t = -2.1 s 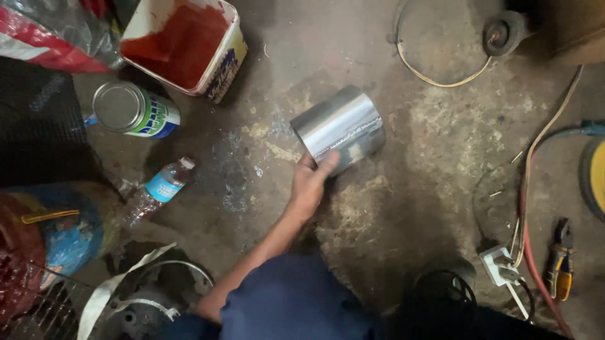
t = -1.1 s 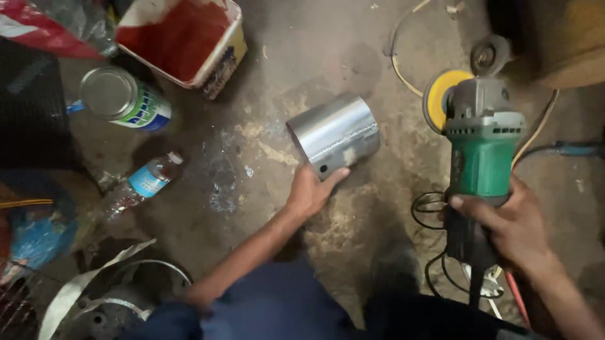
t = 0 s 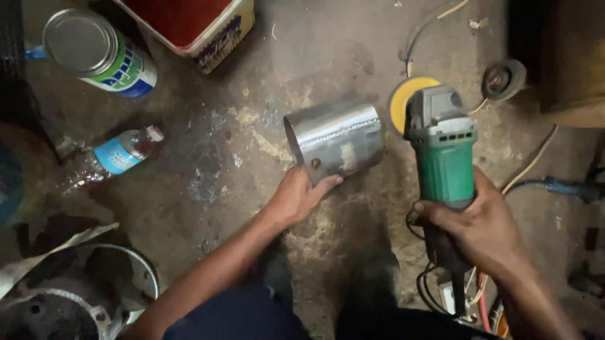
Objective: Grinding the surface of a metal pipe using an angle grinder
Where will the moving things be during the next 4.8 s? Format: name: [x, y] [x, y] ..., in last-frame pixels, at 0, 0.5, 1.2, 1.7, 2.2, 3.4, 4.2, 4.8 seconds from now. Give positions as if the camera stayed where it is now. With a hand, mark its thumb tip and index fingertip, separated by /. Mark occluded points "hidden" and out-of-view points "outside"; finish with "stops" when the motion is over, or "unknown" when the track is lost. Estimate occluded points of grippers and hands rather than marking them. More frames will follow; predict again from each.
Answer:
short steel pipe with a welded seam and hole: [335, 139] [339, 137] [334, 138] [338, 138] [336, 139] [339, 135] [333, 135] [347, 139]
green angle grinder with a yellow disc: [444, 172] [437, 171] [416, 172] [444, 168] [426, 169] [445, 163] [398, 169] outside
left hand: [336, 179]/[333, 173] [340, 179]/[327, 182] [340, 178]/[334, 173] [340, 179]/[327, 185] [339, 179]/[333, 178] [338, 181]/[329, 161] [329, 180]/[331, 173] [344, 186]/[337, 168]
right hand: [425, 211]/[435, 178] [416, 209]/[433, 179] [401, 213]/[413, 183] [421, 204]/[437, 181] [407, 208]/[423, 180] [423, 204]/[443, 180] [389, 213]/[406, 177] [590, 226]/[589, 219]

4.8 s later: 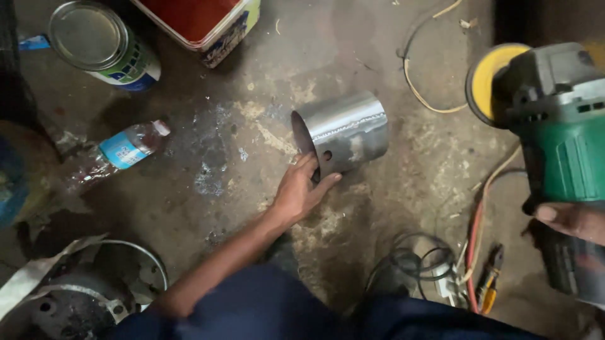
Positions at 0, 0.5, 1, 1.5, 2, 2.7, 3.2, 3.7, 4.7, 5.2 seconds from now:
short steel pipe with a welded seam and hole: [341, 133] [332, 142] [331, 143] [325, 144] [324, 144] [314, 145] [309, 147] [308, 148] [326, 144] [321, 146]
green angle grinder with a yellow disc: [565, 159] [418, 188] [403, 185] [383, 194] [384, 191] [367, 197] [361, 200] [360, 196] [380, 193] [374, 194]
left hand: [338, 179]/[330, 161] [340, 179]/[331, 180] [342, 184]/[330, 179] [337, 186]/[331, 168] [335, 186]/[333, 170] [327, 189]/[331, 183] [330, 191]/[330, 178] [329, 189]/[329, 177] [336, 188]/[331, 176] [335, 188]/[330, 177]
right hand: [551, 213]/[550, 207] [398, 221]/[413, 202] [381, 219]/[398, 201] [362, 233]/[377, 203] [362, 232]/[379, 198] [349, 241]/[368, 206] [344, 243]/[359, 209] [347, 241]/[364, 204] [361, 234]/[375, 202] [358, 236]/[373, 201]

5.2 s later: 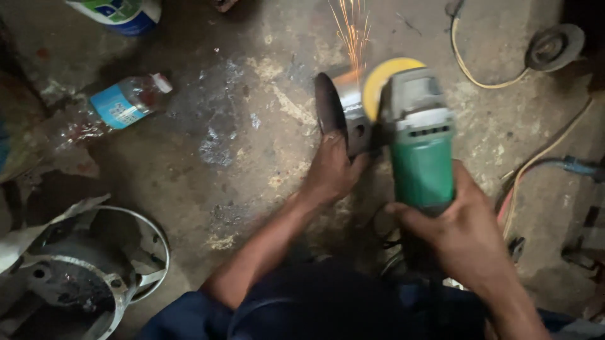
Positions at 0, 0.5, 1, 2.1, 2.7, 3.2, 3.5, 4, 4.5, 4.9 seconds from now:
short steel pipe with a welded seam and hole: [354, 107] [344, 110] [376, 109] [372, 114] [375, 112] [368, 113] [381, 115] stops
green angle grinder with a yellow disc: [422, 167] [412, 170] [483, 157] [456, 156] [460, 150] [450, 152] [507, 147] [489, 154] [481, 150] [484, 150]
left hand: [365, 157]/[360, 144] [362, 156]/[364, 144] [379, 152]/[379, 135] [382, 157]/[377, 138] [383, 157]/[377, 138] [379, 157]/[377, 140] stops
right hand: [398, 212]/[418, 175] [390, 218]/[410, 181] [447, 195]/[471, 174] [432, 200]/[451, 168] [430, 197]/[451, 166] [429, 201]/[445, 164] [468, 187]/[493, 166] [454, 195]/[479, 167] [446, 194]/[476, 164] [449, 194]/[476, 167]

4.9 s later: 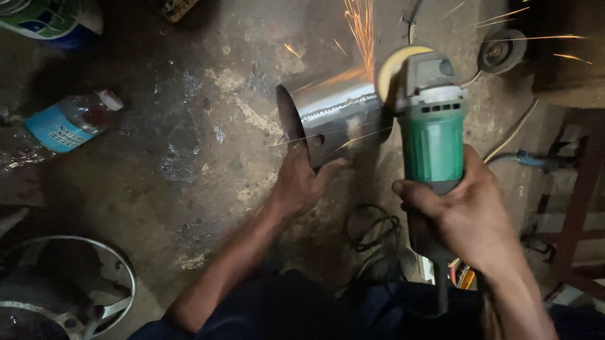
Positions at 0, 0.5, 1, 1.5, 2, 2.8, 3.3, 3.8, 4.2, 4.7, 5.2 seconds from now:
short steel pipe with a welded seam and hole: [336, 118] [337, 118] [333, 116] [335, 117] [334, 108] [333, 107] [328, 109] [315, 109] [308, 111] [332, 107] [315, 110]
green angle grinder with a yellow disc: [432, 146] [439, 145] [417, 149] [431, 148] [459, 145] [437, 146] [413, 154] [379, 163] [373, 166] [435, 152] [382, 163]
left hand: [340, 162]/[337, 145] [342, 162]/[341, 145] [341, 160]/[340, 142] [340, 161]/[337, 142] [338, 154]/[330, 143] [336, 153]/[329, 134] [334, 152]/[324, 141] [329, 155]/[324, 132] [324, 158]/[331, 136] [335, 154]/[331, 137] [330, 158]/[332, 139]
right hand: [403, 192]/[427, 163] [408, 190]/[431, 162] [392, 194]/[414, 163] [399, 191]/[423, 162] [428, 183]/[445, 164] [411, 187]/[427, 162] [392, 195]/[408, 166] [361, 207]/[374, 171] [358, 212]/[370, 174] [406, 193]/[424, 167] [362, 208]/[380, 172]

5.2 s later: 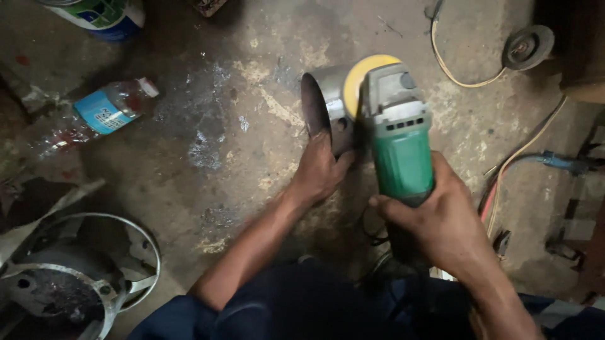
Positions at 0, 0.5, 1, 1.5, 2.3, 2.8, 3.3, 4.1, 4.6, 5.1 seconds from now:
short steel pipe with a welded seam and hole: [337, 108] [347, 109] [340, 111] [326, 111] [351, 108] [363, 108] stops
green angle grinder with a yellow disc: [404, 161] [431, 155] [411, 156] [393, 152] [466, 144] [467, 147] [449, 147] [452, 139] [468, 136] [468, 137]
left hand: [349, 156]/[352, 137] [361, 151]/[357, 133] [353, 156]/[352, 129] [345, 156]/[347, 135] [358, 150]/[358, 128] stops
right hand: [381, 206]/[401, 171] [404, 198]/[423, 170] [393, 203]/[406, 168] [374, 202]/[390, 165] [433, 182]/[455, 167] [433, 185]/[453, 165] [422, 190]/[440, 162] [423, 183]/[443, 153] [436, 177]/[457, 158] [437, 178]/[456, 159]

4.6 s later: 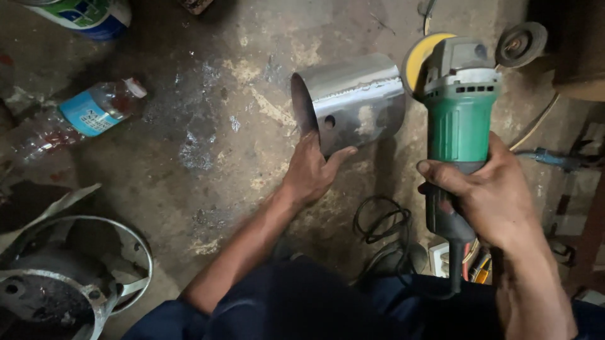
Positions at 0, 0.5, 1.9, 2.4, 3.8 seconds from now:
short steel pipe with a welded seam and hole: [349, 103] [349, 102] [562, 215] stops
green angle grinder with a yellow disc: [458, 129] [459, 131] hidden outside outside
left hand: [351, 148]/[351, 129] [351, 149]/[348, 138] [317, 174]/[313, 135] [291, 294]/[226, 293] outside/[565, 204]

